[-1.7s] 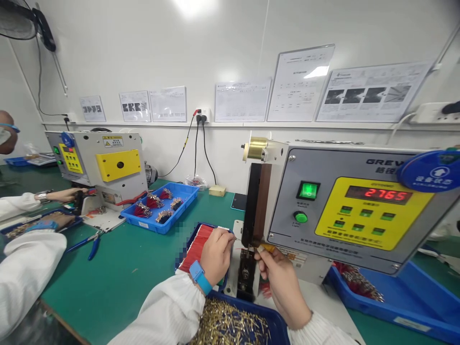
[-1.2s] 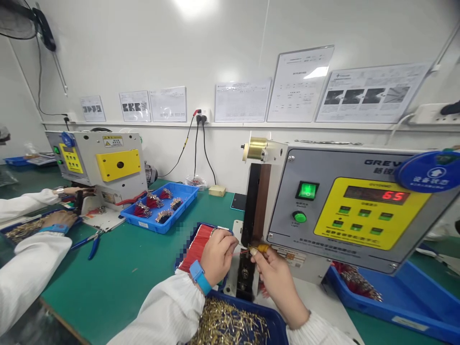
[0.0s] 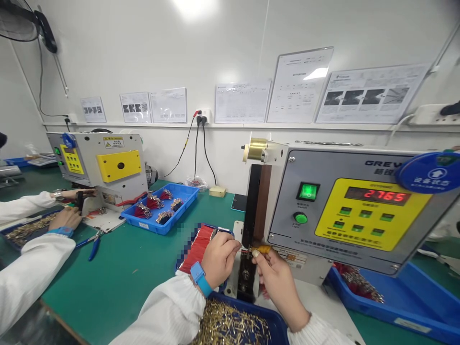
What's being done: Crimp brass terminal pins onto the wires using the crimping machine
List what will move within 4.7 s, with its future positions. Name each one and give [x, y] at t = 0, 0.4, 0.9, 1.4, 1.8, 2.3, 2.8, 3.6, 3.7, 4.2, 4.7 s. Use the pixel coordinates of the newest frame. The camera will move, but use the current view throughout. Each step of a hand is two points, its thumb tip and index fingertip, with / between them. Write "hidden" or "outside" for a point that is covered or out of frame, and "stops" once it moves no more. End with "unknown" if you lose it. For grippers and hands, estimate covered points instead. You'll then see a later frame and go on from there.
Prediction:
brass terminal with short wires: [251, 251] [251, 250] [251, 250] [271, 259] [279, 276] hidden hidden hidden hidden hidden hidden
brass terminal pin: hidden hidden hidden hidden hidden hidden hidden [251, 291] [255, 277] [254, 256] [250, 252]
right hand: [254, 248]/[256, 257] [254, 248]/[256, 258] [254, 249]/[255, 259] [280, 259]/[284, 270] [283, 271]/[285, 276] [250, 305]/[247, 313] [249, 319]/[242, 324] [251, 300]/[249, 294] [253, 282]/[252, 276] [253, 255]/[255, 263] [251, 252]/[256, 259]

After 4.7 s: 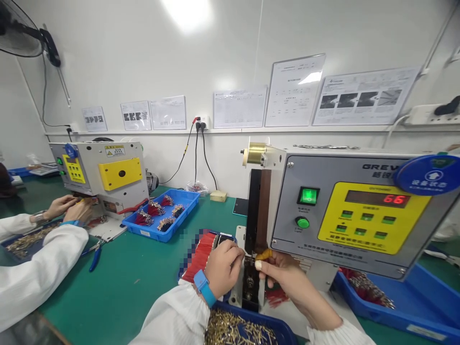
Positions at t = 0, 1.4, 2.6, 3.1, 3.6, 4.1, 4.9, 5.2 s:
left hand: [239, 254]/[245, 257] [200, 244]/[205, 247] [219, 262]/[222, 264] [221, 260]/[223, 264] [221, 259]/[223, 264] [225, 247]/[230, 251] [236, 248]/[243, 252] [237, 250]/[244, 253]

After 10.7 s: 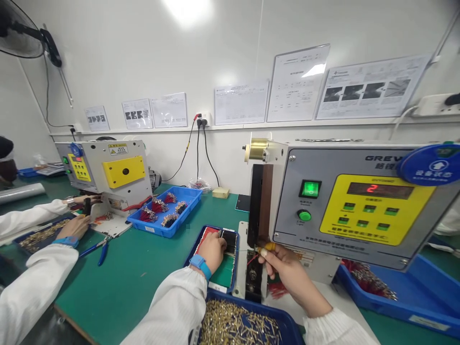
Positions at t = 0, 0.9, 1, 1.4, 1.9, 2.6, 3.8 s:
short black wire: hidden [229, 253] [229, 253] [238, 247] [246, 247] [247, 247] hidden
left hand: [222, 244]/[225, 249] [221, 242]/[225, 248] [222, 240]/[226, 246] [234, 242]/[243, 245] [235, 243]/[245, 247] [236, 244]/[245, 248] [233, 240]/[237, 243]

